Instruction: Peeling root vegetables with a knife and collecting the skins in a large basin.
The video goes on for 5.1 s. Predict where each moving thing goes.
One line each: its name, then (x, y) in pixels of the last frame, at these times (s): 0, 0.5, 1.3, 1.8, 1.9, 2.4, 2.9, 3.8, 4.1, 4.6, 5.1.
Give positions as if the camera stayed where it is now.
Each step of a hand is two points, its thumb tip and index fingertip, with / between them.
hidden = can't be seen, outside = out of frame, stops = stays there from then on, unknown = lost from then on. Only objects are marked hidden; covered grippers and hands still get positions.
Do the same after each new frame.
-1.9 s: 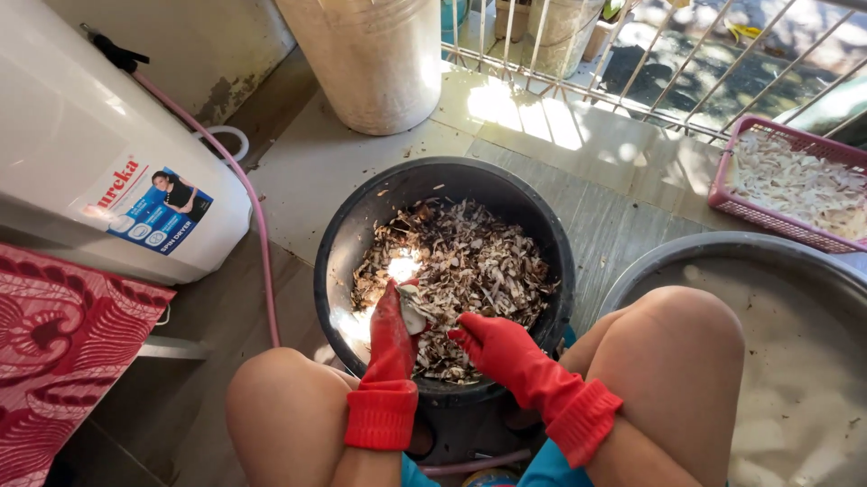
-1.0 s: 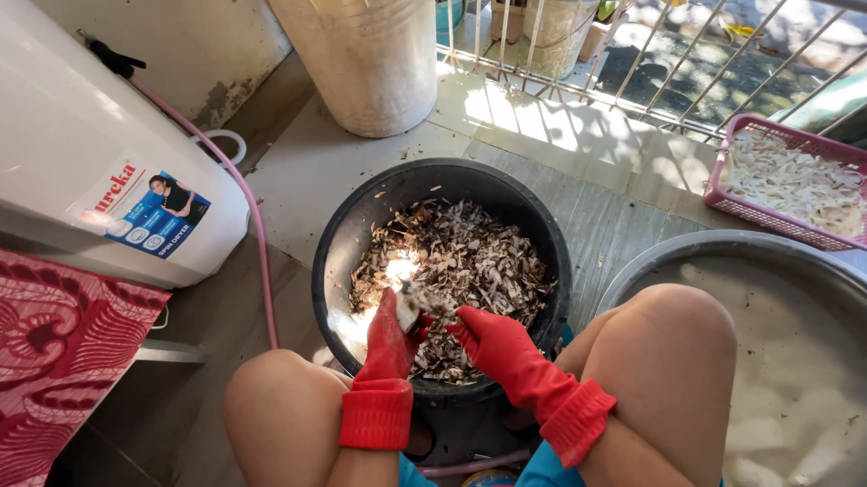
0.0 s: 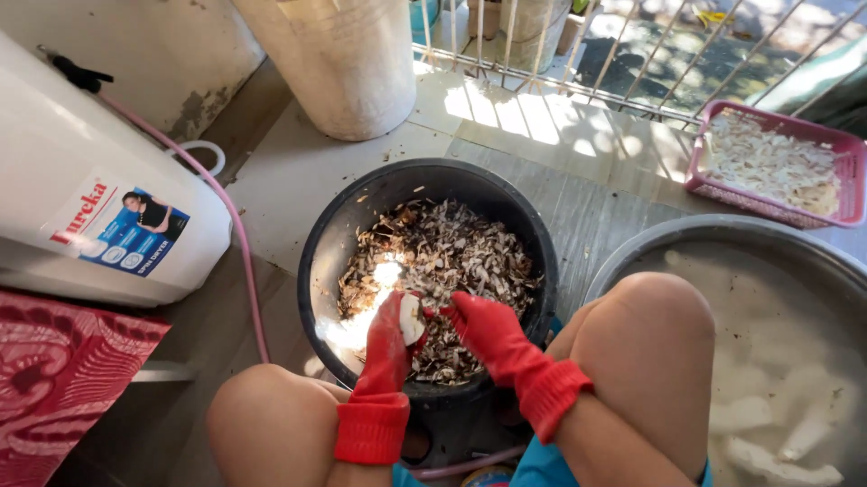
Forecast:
white root vegetable piece: (410, 318) (399, 316) (394, 313) (399, 308) (400, 314) (409, 314) (409, 322) (390, 309) (396, 309) (389, 307) (400, 304)
small peeling knife: (432, 298) (433, 309) (460, 317) (460, 379) (450, 341) (401, 324) (422, 294) (414, 326) (431, 305) (412, 322) (435, 295)
left hand: (382, 296)/(410, 299) (380, 282)/(406, 292) (368, 291)/(398, 300) (378, 283)/(396, 287) (381, 290)/(401, 291) (385, 299)/(406, 302) (390, 296)/(403, 299) (368, 293)/(387, 293) (368, 290)/(394, 288) (369, 285)/(387, 281) (378, 290)/(387, 292)
right hand: (440, 315)/(451, 315) (441, 322)/(453, 324) (462, 320)/(464, 337) (464, 367)/(484, 406) (469, 360)/(477, 391) (433, 340)/(436, 329) (439, 323)/(443, 313) (437, 340)/(446, 336) (448, 317)/(453, 316) (439, 342)/(453, 345) (454, 309)/(463, 316)

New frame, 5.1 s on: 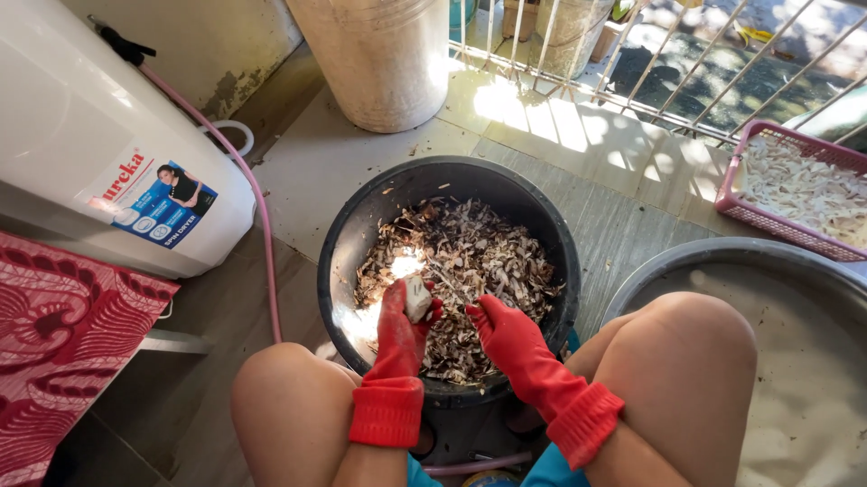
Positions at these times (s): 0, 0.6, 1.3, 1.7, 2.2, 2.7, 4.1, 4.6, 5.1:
white root vegetable piece: (417, 298) (425, 304) (407, 293) (401, 293) (403, 298) (401, 294) (416, 305) (432, 317) (434, 316)
small peeling knife: (454, 292) (447, 289) (446, 312) (443, 321) (433, 323) (441, 318) (442, 297) (455, 282) (449, 283)
left hand: (397, 282)/(406, 285) (404, 286)/(420, 286) (383, 274)/(406, 271) (381, 274)/(402, 268) (388, 279)/(409, 276) (385, 277)/(405, 268) (398, 278)/(426, 291) (420, 286)/(438, 307) (425, 288)/(442, 308)
right hand: (472, 308)/(479, 315) (462, 313)/(472, 318) (470, 317)/(476, 323) (472, 335)/(479, 332) (453, 343)/(472, 351) (468, 333)/(473, 347) (463, 316)/(466, 315) (466, 308)/(470, 304) (466, 306)/(472, 308)

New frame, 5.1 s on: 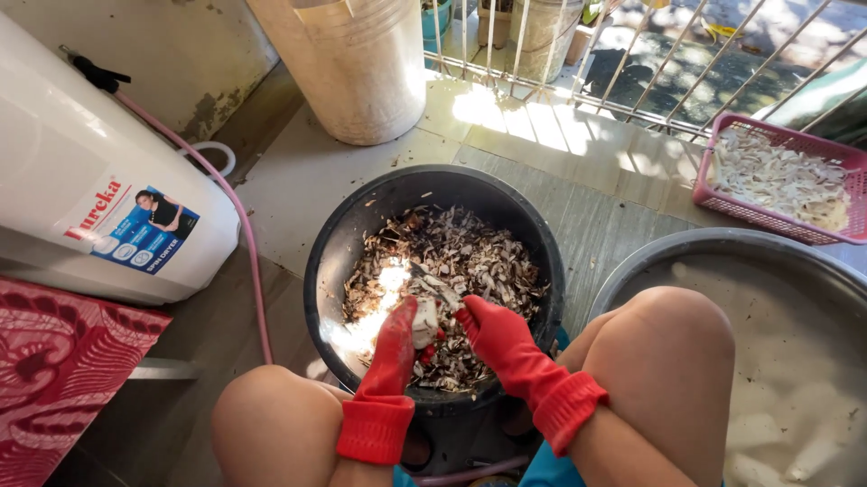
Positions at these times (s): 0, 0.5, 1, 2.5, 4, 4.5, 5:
white root vegetable piece: (424, 322) (422, 324) (422, 312) (426, 313) (425, 311) (426, 308) (420, 301)
small peeling knife: (438, 288) (430, 295) (439, 282) (425, 306) (424, 299) (439, 281) (457, 269)
left hand: (414, 294)/(432, 313) (405, 300)/(424, 299) (404, 290)/(422, 289) (438, 325)/(432, 315) (444, 334)/(430, 280) (442, 326)/(428, 290) (413, 294)/(445, 296)
right hand: (455, 310)/(462, 312) (440, 318)/(450, 322) (452, 307)/(461, 312) (448, 321)/(456, 322) (448, 328)/(452, 323) (457, 308)/(471, 315) (471, 298)/(477, 310)

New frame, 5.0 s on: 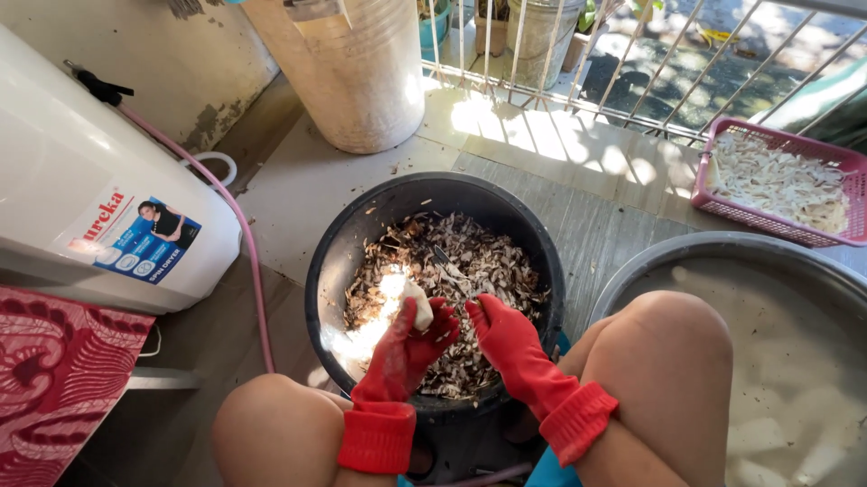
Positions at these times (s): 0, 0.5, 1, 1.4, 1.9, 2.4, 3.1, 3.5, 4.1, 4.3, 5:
white root vegetable piece: (417, 307) (415, 311) (414, 320) (418, 314) (415, 317) (409, 313) (414, 313) (411, 323) (407, 321) (409, 321) (419, 316)
small peeling knife: (454, 275) (440, 282) (424, 299) (438, 282) (427, 297) (448, 277) (441, 285) (433, 290) (432, 289) (424, 300) (447, 286)
left hand: (410, 300)/(442, 301) (406, 292)/(412, 278) (392, 297)/(427, 301) (401, 299)/(417, 291) (402, 306)/(410, 289) (396, 301)/(406, 289) (397, 300)/(408, 296) (395, 295)/(416, 294) (382, 297)/(419, 300) (390, 300)/(409, 301) (401, 296)/(411, 299)
right hand: (468, 303)/(475, 315) (459, 309)/(460, 302) (441, 325)/(448, 313) (455, 313)/(462, 302) (441, 324)/(449, 326) (460, 300)/(469, 309) (455, 311)/(467, 315) (450, 318)/(457, 311) (448, 317)/(456, 313) (437, 331)/(445, 323) (453, 310)/(459, 309)

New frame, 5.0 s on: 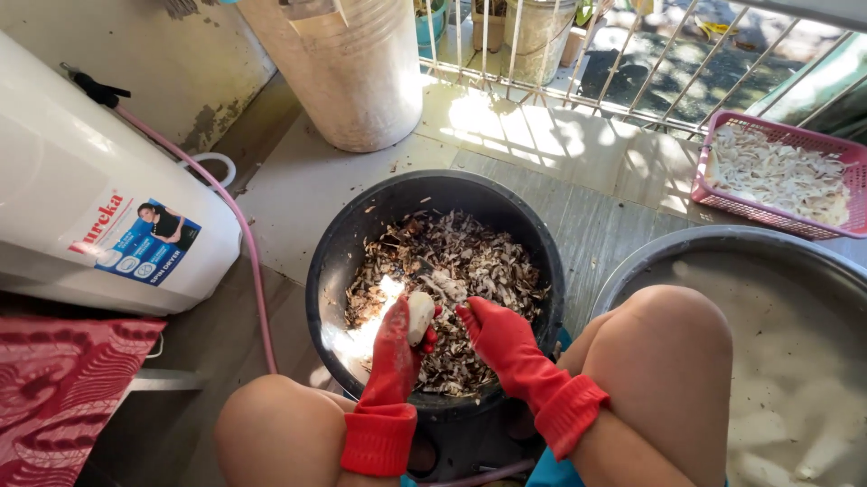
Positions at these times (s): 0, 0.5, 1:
small peeling knife: (447, 285) (419, 311) (427, 303)
right hand: (454, 310)/(460, 308) (437, 338)/(440, 325) (446, 332)/(454, 326)

